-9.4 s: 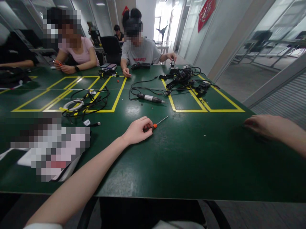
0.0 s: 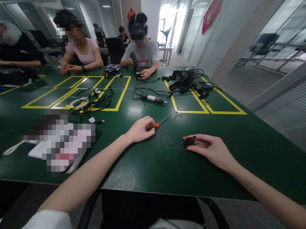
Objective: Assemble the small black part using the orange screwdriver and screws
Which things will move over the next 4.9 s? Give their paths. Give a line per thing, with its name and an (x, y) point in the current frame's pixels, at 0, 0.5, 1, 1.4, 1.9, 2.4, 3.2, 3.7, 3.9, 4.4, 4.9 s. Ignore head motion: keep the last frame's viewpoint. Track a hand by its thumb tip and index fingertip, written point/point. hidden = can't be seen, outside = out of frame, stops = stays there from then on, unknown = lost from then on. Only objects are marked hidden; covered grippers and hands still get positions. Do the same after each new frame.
orange and black screwdriver: (157, 125) (158, 126) (157, 126) (156, 123) (158, 125) (204, 86) (179, 115) (183, 118) (186, 115) (184, 120) (188, 116)
small black part: (188, 142) (169, 138) (168, 138) (168, 137) (168, 137) (167, 136) (164, 138) stops
left hand: (153, 130)/(154, 129) (153, 130)/(154, 130) (152, 130)/(153, 130) (154, 125)/(152, 125) (162, 119)/(154, 119) (166, 141)/(169, 130) (165, 147)/(159, 139) (164, 146)/(162, 140) (163, 147)/(166, 134) (163, 146)/(162, 139) (165, 147)/(160, 140)
right hand: (185, 149)/(183, 139) (167, 144)/(162, 138) (164, 145)/(162, 140) (168, 143)/(165, 124) (163, 124)/(152, 121) (193, 95)/(195, 89) (174, 123)/(174, 116) (179, 127)/(177, 123) (176, 124)/(179, 125) (174, 130)/(169, 118) (176, 123)/(180, 122)

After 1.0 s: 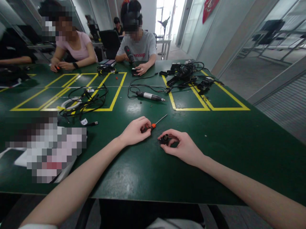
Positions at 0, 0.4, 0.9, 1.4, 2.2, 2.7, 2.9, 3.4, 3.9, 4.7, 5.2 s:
orange and black screwdriver: (153, 126) (153, 122) (153, 127) (203, 82) (175, 117) (180, 119) (183, 116) (180, 121) (185, 117) (180, 124) (181, 123)
left hand: (149, 130)/(150, 130) (150, 125)/(148, 125) (157, 120)/(150, 120) (163, 143)/(166, 130) (162, 148)/(156, 140) (160, 148)/(159, 140) (160, 148)/(163, 134) (160, 147)/(159, 140) (162, 149)/(157, 141) (161, 149)/(163, 132) (161, 147)/(163, 138)
right hand: (161, 146)/(159, 141) (165, 145)/(162, 124) (159, 125)/(147, 123) (190, 94)/(192, 87) (170, 126)/(170, 117) (175, 129)/(173, 125) (172, 126)/(175, 126) (170, 133)/(165, 119) (171, 125)/(177, 123) (166, 134)/(174, 137) (169, 135)/(170, 131)

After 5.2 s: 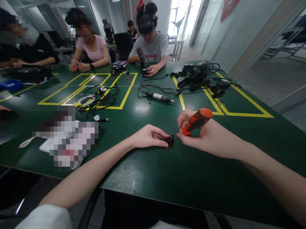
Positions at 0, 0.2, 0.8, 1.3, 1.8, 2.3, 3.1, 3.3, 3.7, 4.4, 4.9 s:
orange and black screwdriver: (191, 125) (190, 124) (188, 119) (197, 133) (194, 144) (196, 128) (195, 129) (192, 122) (189, 126) (193, 122) (191, 127)
left hand: (168, 148)/(171, 140) (167, 149)/(172, 132) (170, 150)/(167, 142) (173, 151)/(169, 141) (175, 152)/(172, 140) (174, 152)/(174, 140) (173, 152)/(175, 135) (171, 149)/(174, 132) (168, 147)/(172, 134) (171, 149)/(170, 141) (173, 150)/(169, 142)
right hand: (178, 137)/(179, 132) (174, 138)/(182, 136) (177, 138)/(177, 131) (178, 142)/(184, 142) (175, 148)/(182, 144) (184, 137)/(182, 132) (180, 136)/(181, 139) (183, 132)/(178, 135) (180, 135)/(178, 139) (183, 133)/(177, 135) (181, 136)/(178, 139)

